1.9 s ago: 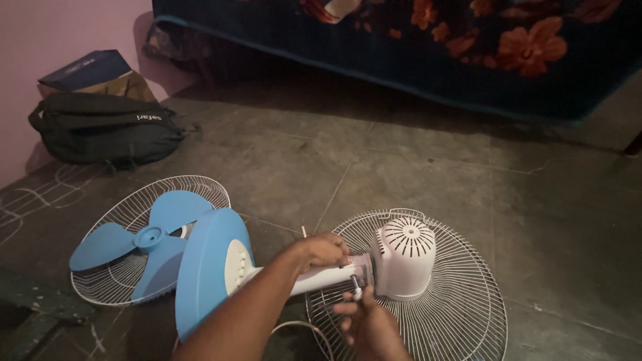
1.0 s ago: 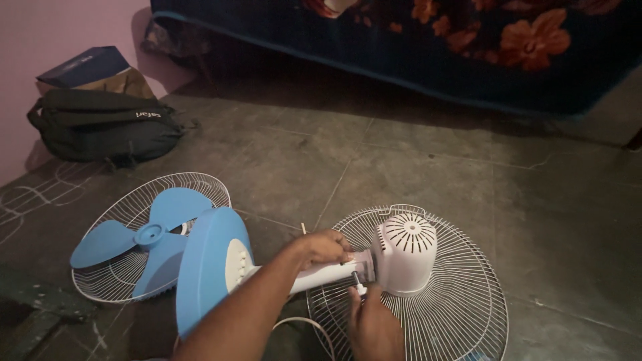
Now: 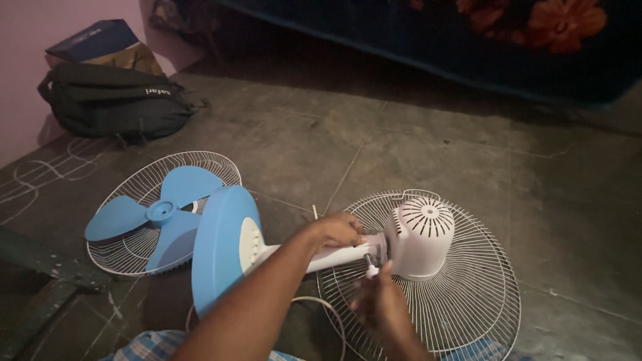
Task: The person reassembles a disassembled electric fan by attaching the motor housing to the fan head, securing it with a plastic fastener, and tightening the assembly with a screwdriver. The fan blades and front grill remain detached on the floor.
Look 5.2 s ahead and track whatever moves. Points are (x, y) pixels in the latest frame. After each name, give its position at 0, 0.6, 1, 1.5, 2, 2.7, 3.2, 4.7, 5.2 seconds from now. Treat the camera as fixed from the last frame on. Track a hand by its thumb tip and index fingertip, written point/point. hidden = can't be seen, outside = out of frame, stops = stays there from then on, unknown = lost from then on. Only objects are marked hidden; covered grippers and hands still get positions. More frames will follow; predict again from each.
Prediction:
left hand: (362, 243)/(359, 237) (364, 242)/(358, 235) (366, 238)/(358, 243) (364, 243)/(351, 241) (356, 249)/(356, 238) (366, 243)/(360, 239) (362, 246)/(360, 241) (368, 244)/(361, 239) (353, 266)/(361, 237)
right hand: (386, 265)/(358, 286) (371, 270)/(361, 277) (370, 272)/(375, 275) (372, 269)/(367, 277) (366, 272)/(366, 278) (361, 277)/(374, 275) (376, 267)/(369, 271) (377, 265)/(370, 271) (358, 274)/(376, 270)

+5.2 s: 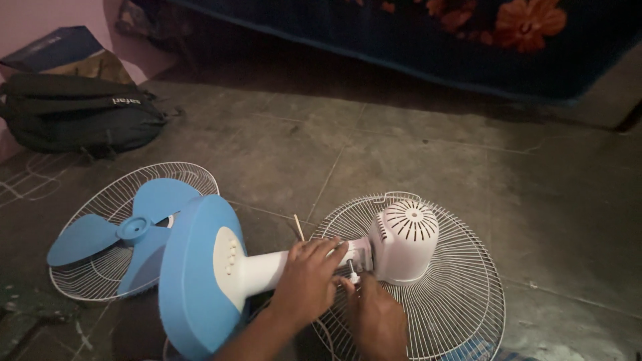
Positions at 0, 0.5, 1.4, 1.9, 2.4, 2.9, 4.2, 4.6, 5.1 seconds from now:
blue and white fan body: (253, 274) (254, 272) (253, 276) (252, 278) (255, 278) (254, 279) (238, 261) (231, 252) (232, 249)
left hand: (338, 277)/(344, 246) (339, 267)/(342, 247) (338, 269)/(342, 254) (337, 273)/(342, 254) (340, 274)/(344, 252) (340, 283)/(344, 246) (352, 247)/(348, 250) (356, 251)/(357, 251) (354, 250)/(358, 244)
right hand: (344, 284)/(361, 278) (352, 274)/(358, 291) (345, 291)/(362, 282) (359, 276)/(353, 285) (347, 285)/(356, 276) (365, 274)/(357, 281) (347, 272)/(342, 289) (349, 273)/(341, 286) (344, 270)/(353, 272)

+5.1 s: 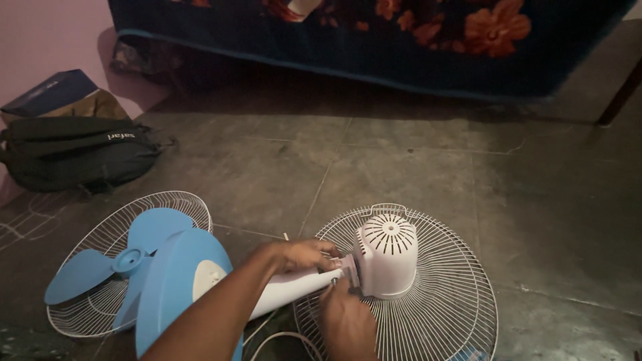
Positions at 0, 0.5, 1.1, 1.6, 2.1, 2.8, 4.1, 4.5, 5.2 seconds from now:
blue and white fan body: (215, 278) (218, 280) (219, 274) (221, 276) (231, 289) (227, 291) (235, 297) (244, 302) (251, 291)
bolt with white plastic knob: (335, 283) (336, 285) (339, 287) (340, 287) (341, 292) (336, 300) (378, 283) (405, 282) (415, 251)
left hand: (337, 268)/(342, 261) (347, 256)/(340, 266) (338, 266)/(339, 257) (339, 265)/(335, 265) (339, 263)/(336, 257) (337, 264)/(332, 271) (318, 306)/(319, 267) (314, 298)/(315, 274) (320, 292)/(326, 264)
right hand: (327, 290)/(338, 291) (333, 285)/(338, 288) (337, 290)/(340, 290) (338, 292)/(339, 293) (337, 291)/(341, 288) (329, 297)/(336, 290) (380, 282)/(381, 286) (402, 283)/(405, 279) (418, 250)/(415, 237)

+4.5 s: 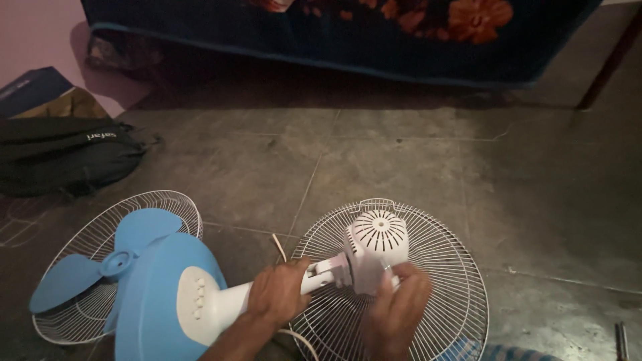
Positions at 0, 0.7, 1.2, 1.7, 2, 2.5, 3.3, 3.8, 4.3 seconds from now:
bolt with white plastic knob: (391, 276) (401, 245) (400, 256) (353, 294) (339, 289) (329, 289) stops
left hand: (301, 296)/(302, 272) (307, 290)/(312, 261) (310, 292)/(321, 250) (313, 292)/(318, 261) (314, 292)/(318, 262) (315, 290)/(316, 263) (310, 289)/(320, 253) (318, 297)/(322, 256) (325, 305)/(322, 255)
right hand: (388, 277)/(391, 273) (403, 244)/(400, 230) (398, 251)/(403, 242) (348, 291)/(357, 290) (332, 290)/(344, 286) (333, 281)/(324, 287) (342, 285)/(340, 291) (341, 281)/(335, 285) (345, 285)/(341, 286)

